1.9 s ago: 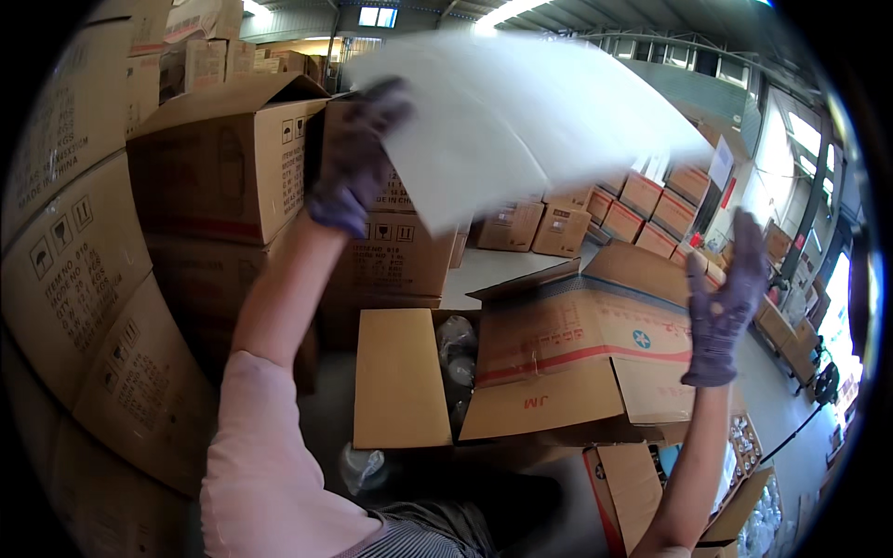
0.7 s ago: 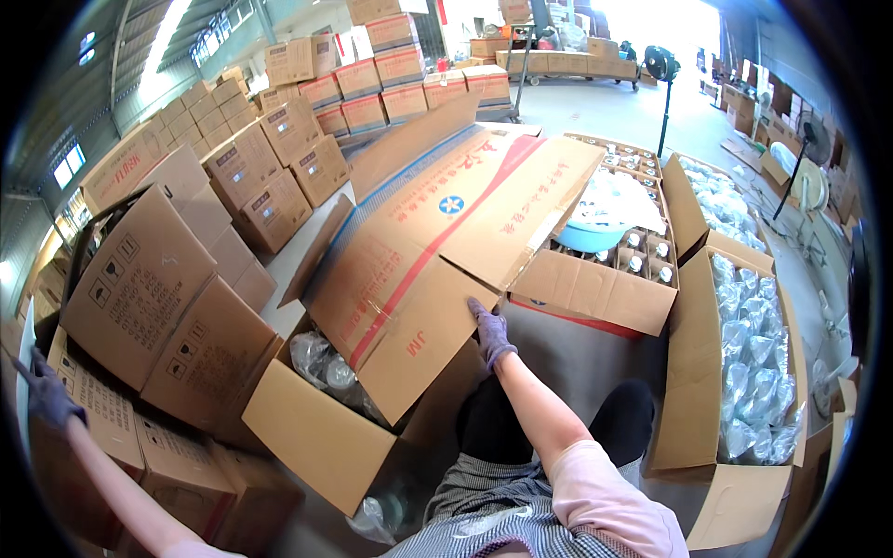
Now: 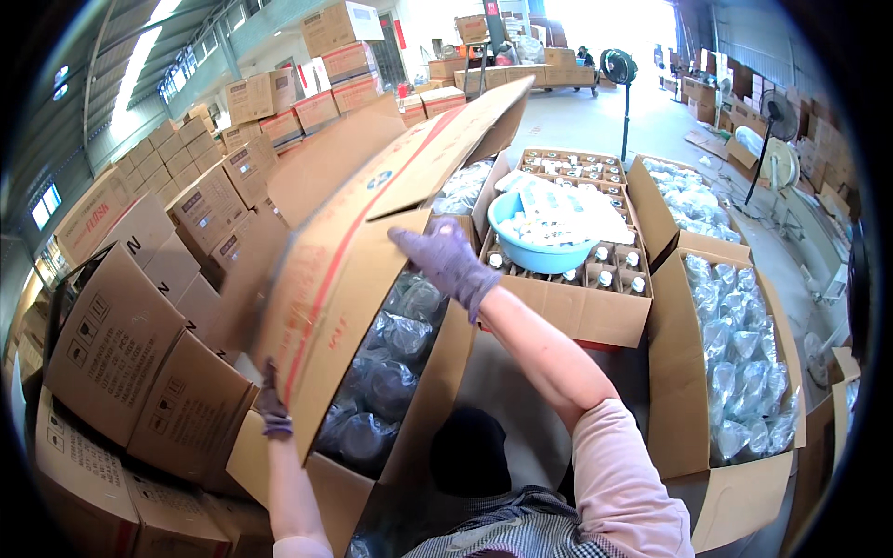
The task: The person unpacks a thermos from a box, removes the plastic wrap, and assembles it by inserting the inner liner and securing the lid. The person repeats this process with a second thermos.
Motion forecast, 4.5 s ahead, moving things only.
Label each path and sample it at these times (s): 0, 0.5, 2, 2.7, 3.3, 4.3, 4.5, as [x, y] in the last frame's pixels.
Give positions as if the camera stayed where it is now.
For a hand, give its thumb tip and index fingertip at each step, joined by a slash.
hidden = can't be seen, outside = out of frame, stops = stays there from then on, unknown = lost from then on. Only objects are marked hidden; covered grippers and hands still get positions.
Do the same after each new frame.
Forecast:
flattened cardboard box with red stripe: [356, 237] [338, 250] [364, 193] [337, 220] stops
left hand: [260, 365]/[270, 358] [221, 400]/[233, 379] [278, 308]/[286, 303] [402, 337]/[413, 331] [561, 404]/[559, 394] [549, 540]/[539, 546] [554, 509]/[545, 516]
right hand: [386, 235]/[402, 251] [466, 244]/[460, 241] [516, 75]/[516, 89] [696, 400]/[719, 385] [692, 409]/[701, 403] [692, 448]/[701, 453] [687, 456]/[695, 459]

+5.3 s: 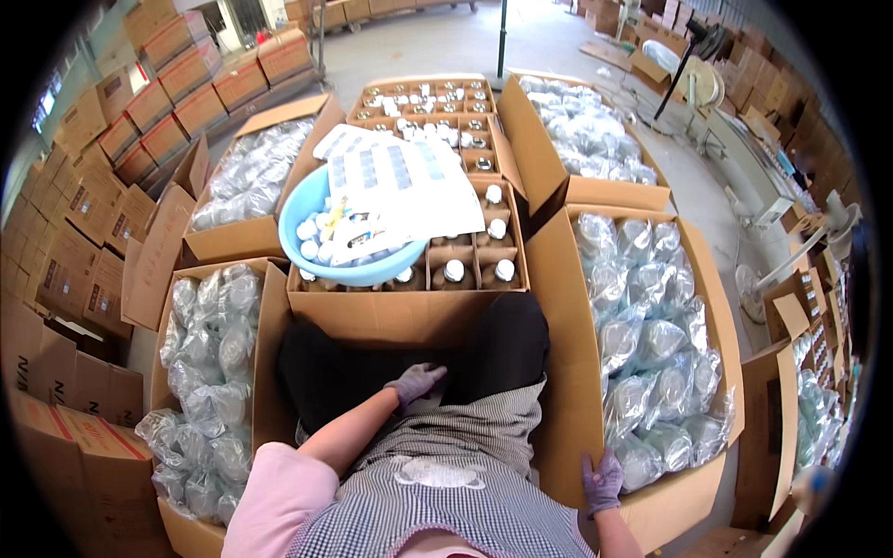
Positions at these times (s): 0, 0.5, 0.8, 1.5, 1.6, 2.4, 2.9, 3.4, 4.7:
blue basin of white caps: [356, 227] [356, 227] [351, 224] [367, 147] [374, 135] [374, 137] [382, 133] [380, 125] [383, 123]
sheet of barcode labels: [402, 188] [402, 188] [402, 198] [401, 121] [402, 113] [396, 111] [408, 108] [406, 102] [464, 189]
yellow utility knife: [333, 219] [333, 219] [333, 222] [344, 156] [353, 145] [354, 144] [365, 138] [361, 131] [367, 123]
left hand: [447, 374]/[444, 372] [276, 251]/[284, 251] [303, 252]/[316, 253] [319, 191]/[324, 196] [332, 171]/[340, 176] [339, 169]/[345, 171] [349, 159]/[354, 161] [340, 140]/[346, 149] [416, 233]/[413, 235]
right hand: [586, 456]/[602, 443] [565, 374]/[585, 354] [476, 263]/[507, 233] [445, 193]/[476, 176] [432, 219]/[448, 196] [441, 162]/[434, 133] [430, 135]/[436, 134] [438, 111]/[466, 108] [502, 252]/[510, 243]

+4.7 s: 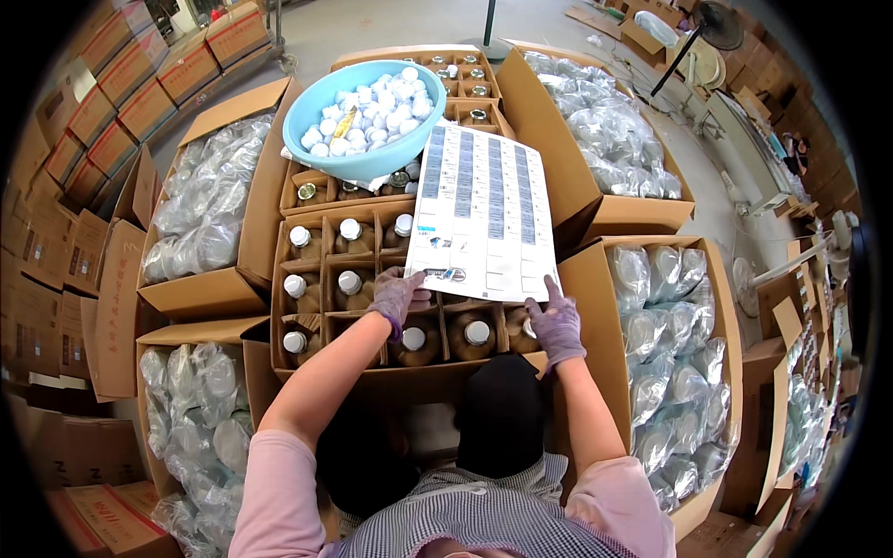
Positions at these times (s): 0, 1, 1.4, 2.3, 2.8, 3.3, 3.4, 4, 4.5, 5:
sheet of barcode labels: [483, 212] [499, 217] [497, 232] stops
left hand: [424, 271]/[419, 271] [438, 287]/[428, 257] [386, 274]/[388, 248] [521, 376]/[515, 364] [500, 381]/[496, 372] [509, 401]/[506, 390] [514, 398]/[511, 387] [498, 404]/[498, 395] [471, 408]/[471, 398] [485, 420]/[486, 410]
right hand: [534, 302]/[541, 286] [446, 279]/[458, 246] [531, 396]/[548, 367] [606, 465]/[607, 459] [636, 453]/[635, 448] [625, 432]/[620, 428] [633, 432]/[629, 428] [677, 421]/[677, 421] [676, 415]/[675, 418] [694, 425]/[692, 429]

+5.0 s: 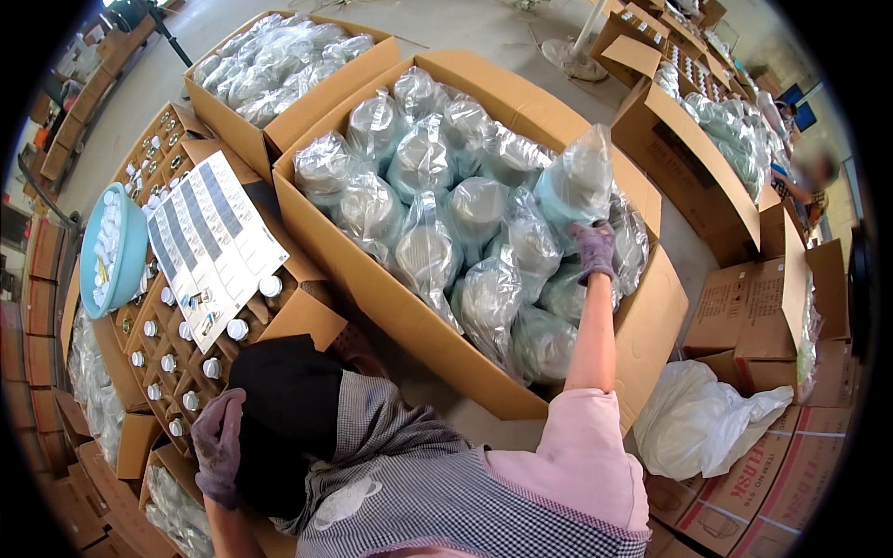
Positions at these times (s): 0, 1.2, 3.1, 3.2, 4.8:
mint thermos in plastic bag: [575, 188] [431, 240] [224, 452] [228, 446] [132, 429]
yellow utility knife: [103, 268] [103, 268] [103, 268] [103, 268] [103, 392]
dark oval brand sticker: hidden hidden [187, 394] [192, 387] [164, 403]
left hand: [233, 405]/[238, 395] [221, 414]/[228, 404] [316, 506]/[305, 496] [319, 506]/[309, 496] [99, 378]/[85, 362]
right hand: [570, 223]/[578, 228] [429, 279]/[437, 275] [261, 457]/[211, 428] [290, 462]/[241, 437] [138, 364]/[131, 358]

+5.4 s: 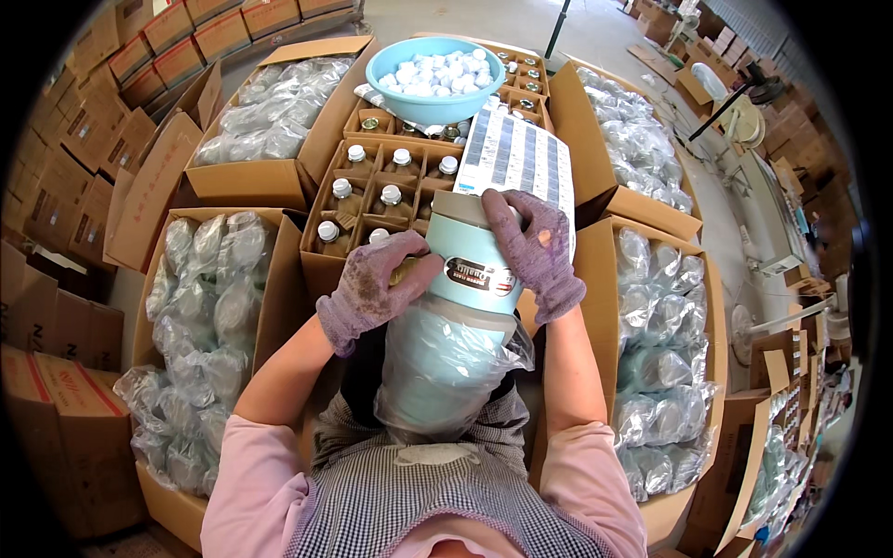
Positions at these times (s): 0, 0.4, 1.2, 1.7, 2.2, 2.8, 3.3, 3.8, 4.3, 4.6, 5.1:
mint thermos in plastic bag: [456, 314] [469, 290] [468, 222] [468, 222] [495, 295] [456, 322] [468, 312] stops
dark oval brand sticker: [479, 276] [478, 252] [478, 228] hidden hidden hidden hidden hidden hidden hidden hidden
left hand: [433, 268]/[427, 257] [459, 376]/[450, 346] [465, 224]/[444, 224] [437, 207]/[430, 189] [443, 288]/[450, 262] [407, 277]/[399, 261] [442, 252]/[442, 248] [437, 248]/[442, 248] [447, 250]/[447, 249] [450, 255]/[453, 249] [444, 260]/[447, 253]
right hand: [487, 204]/[487, 200] [503, 209]/[499, 203] [605, 196]/[576, 186] [514, 212]/[516, 206] [599, 208]/[552, 211] [517, 195]/[505, 204] [524, 210]/[514, 196] [528, 218]/[519, 200] [529, 213]/[513, 204] stops

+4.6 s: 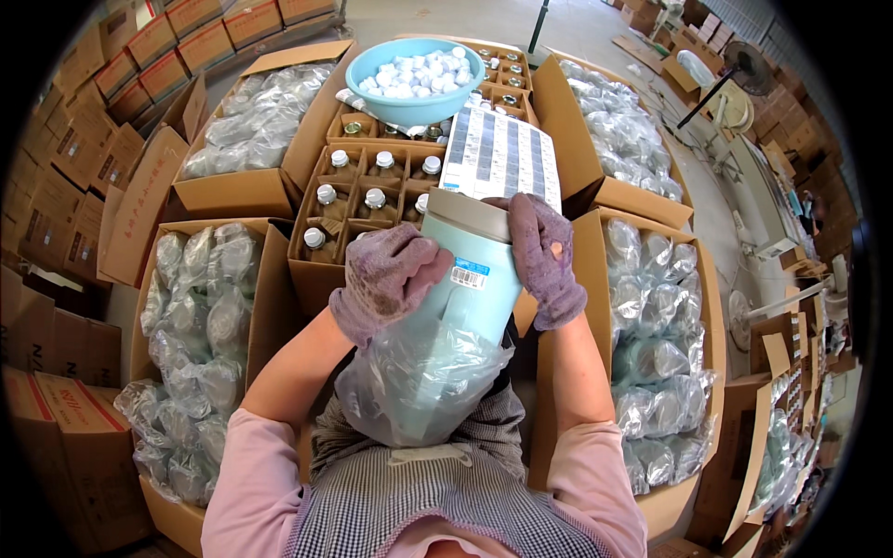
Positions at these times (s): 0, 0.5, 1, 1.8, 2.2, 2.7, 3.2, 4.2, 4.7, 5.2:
mint thermos in plastic bag: [446, 315] [446, 315] [443, 315] [441, 316] [442, 316] [444, 317] [443, 318] [464, 330] stops
left hand: [430, 257]/[432, 251] [425, 262]/[427, 255] [423, 266]/[425, 265] [423, 258]/[422, 254] [435, 255]/[432, 254] [425, 253]/[426, 249] [417, 252]/[418, 243] [460, 309]/[446, 271] [455, 310]/[442, 277] [439, 290]/[441, 255]
right hand: [512, 213]/[494, 204] [508, 214]/[493, 205] [506, 208]/[492, 209] [503, 208]/[488, 202] [501, 211]/[491, 204] [503, 214]/[492, 203] [491, 217]/[483, 192] [493, 210]/[489, 196] [478, 202]/[491, 205] [480, 208]/[485, 206]

